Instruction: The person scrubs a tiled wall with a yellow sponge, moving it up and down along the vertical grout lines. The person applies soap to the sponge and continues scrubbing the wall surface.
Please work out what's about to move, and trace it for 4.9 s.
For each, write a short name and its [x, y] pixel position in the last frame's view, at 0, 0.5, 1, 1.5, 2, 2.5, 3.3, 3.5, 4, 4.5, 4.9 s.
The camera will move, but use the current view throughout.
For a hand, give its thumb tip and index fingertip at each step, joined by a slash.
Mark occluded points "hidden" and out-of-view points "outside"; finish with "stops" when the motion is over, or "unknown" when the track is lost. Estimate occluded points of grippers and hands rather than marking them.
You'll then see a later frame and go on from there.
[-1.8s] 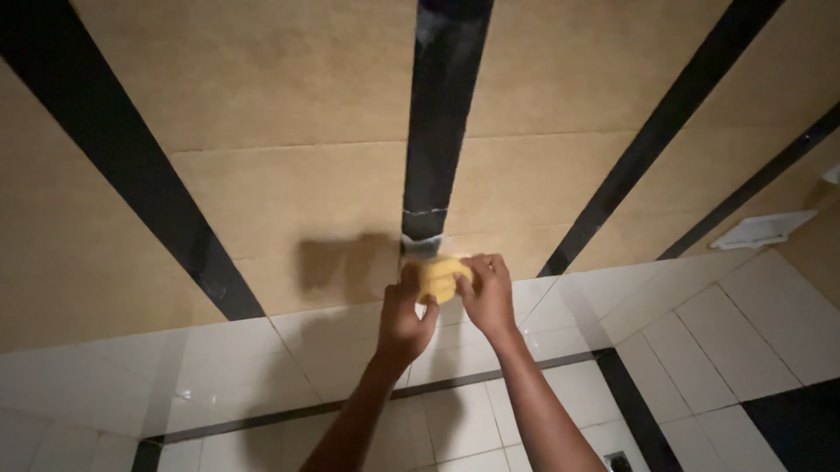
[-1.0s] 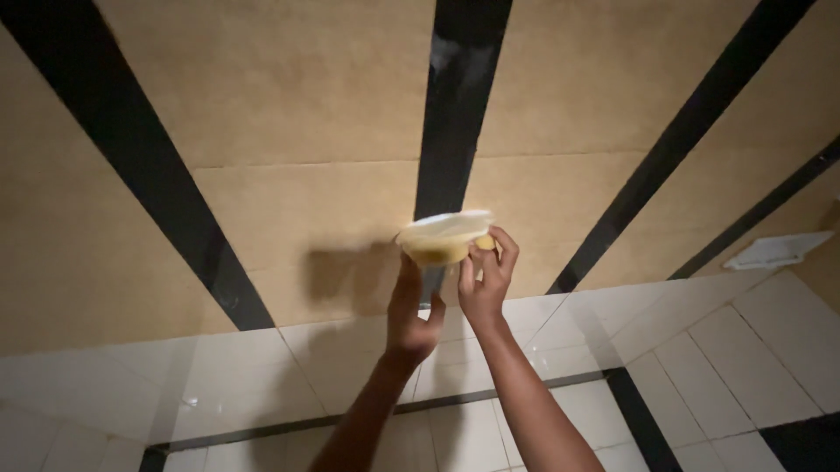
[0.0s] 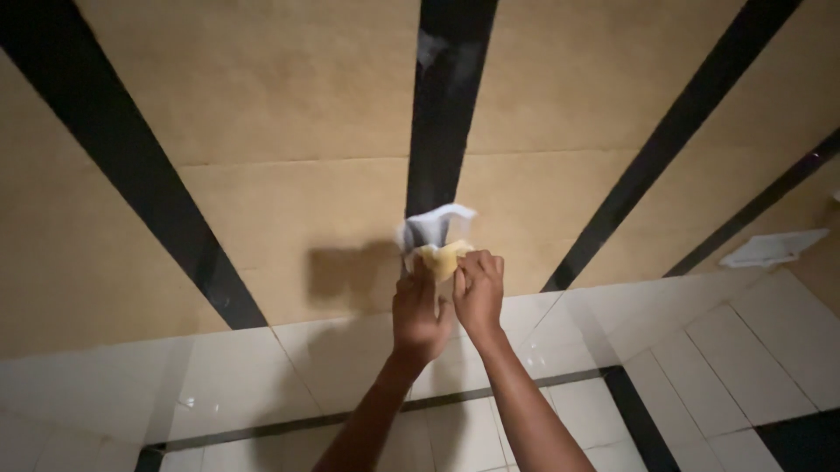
yellow sponge: [441, 260] [443, 235] [435, 280] [429, 225] [420, 272] [422, 247] [416, 289] [419, 295] [440, 176] [428, 237] [409, 256]
left hand: [443, 298]/[425, 257] [433, 282]/[404, 229] [426, 313]/[402, 270] [418, 260]/[389, 217] [404, 311]/[392, 272] [413, 293]/[391, 248] [400, 326]/[388, 286] [407, 332]/[391, 287] [419, 222]/[404, 165] [404, 284]/[391, 233] [380, 292]/[371, 254]
right hand: [461, 267]/[458, 258] [471, 249]/[479, 232] [443, 300]/[451, 269] [451, 238]/[464, 206] [435, 286]/[436, 266] [442, 256]/[449, 238] [432, 296]/[432, 283] [435, 303]/[437, 289] [466, 192]/[480, 167] [445, 254]/[446, 231] [411, 280]/[423, 246]

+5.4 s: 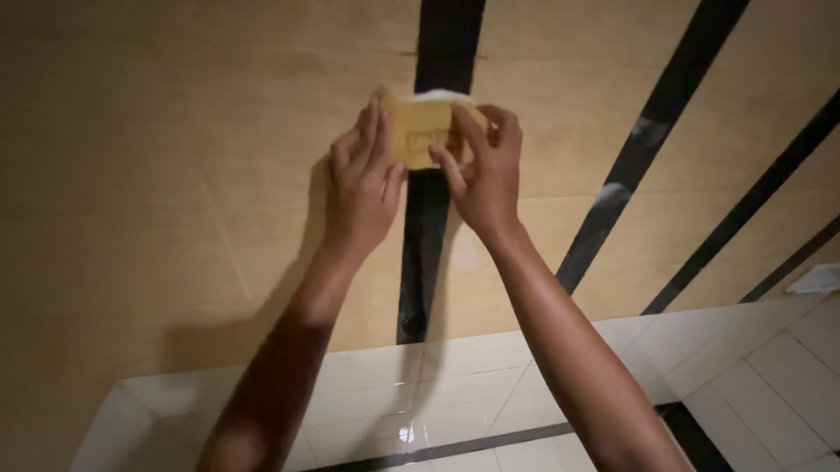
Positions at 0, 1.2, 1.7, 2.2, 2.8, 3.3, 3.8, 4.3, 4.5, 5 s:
yellow sponge: [429, 132] [411, 175] [408, 207] [413, 264] [404, 156] [399, 323] [406, 249] [407, 317] [410, 325] [421, 361]
left hand: [397, 170]/[380, 107] [394, 214]/[367, 154] [392, 240]/[372, 185] [390, 298]/[383, 247] [391, 205]/[367, 140] [390, 363]/[381, 320] [398, 296]/[376, 240] [401, 355]/[387, 310] [401, 354]/[385, 316] [416, 387]/[383, 349]
right hand: [436, 150]/[454, 108] [429, 204]/[431, 161] [418, 231]/[426, 202] [422, 284]/[412, 253] [429, 172]/[414, 136] [416, 340]/[403, 315] [426, 274]/[415, 240] [417, 336]/[413, 315] [422, 344]/[429, 317] [444, 372]/[455, 352]

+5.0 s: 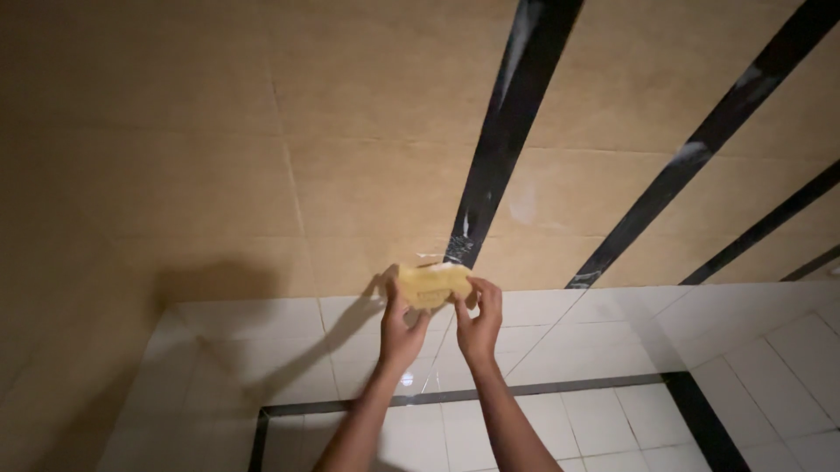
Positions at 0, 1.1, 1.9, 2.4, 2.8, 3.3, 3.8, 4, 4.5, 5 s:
yellow sponge: [434, 286] [470, 303] [462, 301] [451, 298] [449, 256] [444, 258] [439, 286] [446, 265] [442, 287] [455, 249]
left hand: [429, 310]/[394, 273] [458, 335]/[434, 293] [457, 310]/[439, 290] [437, 316]/[412, 288] [424, 291]/[409, 272] [417, 274]/[402, 250] [415, 299]/[401, 275] [426, 289]/[404, 255] [434, 318]/[409, 278] [440, 280]/[415, 235]
right hand: [458, 296]/[471, 277] [483, 314]/[505, 294] [480, 302]/[490, 290] [471, 306]/[480, 290] [471, 275]/[483, 274] [470, 269]/[477, 259] [463, 296]/[471, 281] [473, 276]/[483, 258] [453, 299]/[469, 272] [473, 262]/[490, 238]

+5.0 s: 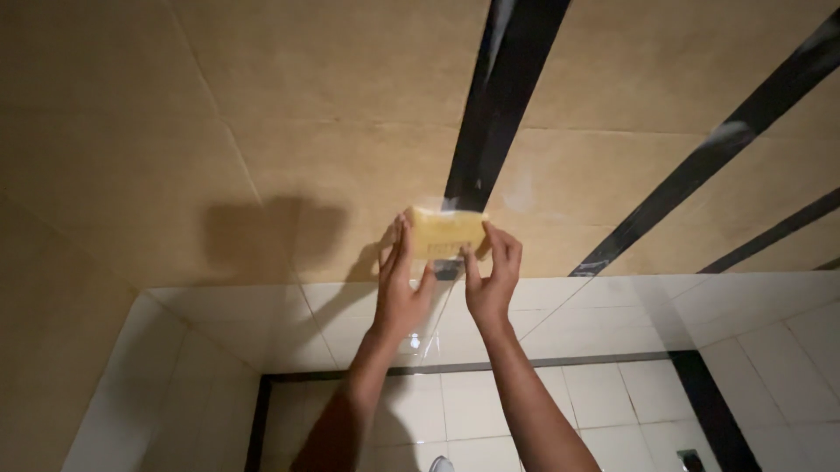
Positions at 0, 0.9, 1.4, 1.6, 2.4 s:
yellow sponge: [446, 233] [461, 225] [462, 286] [467, 290] [501, 274]
left hand: [429, 265]/[402, 218] [446, 275]/[419, 224] [449, 326]/[437, 284] [454, 329]/[442, 288] [482, 317]/[474, 274]
right hand: [466, 247]/[484, 222] [481, 235]/[498, 216] [482, 294]/[491, 277] [483, 296]/[494, 280] [520, 283]/[528, 266]

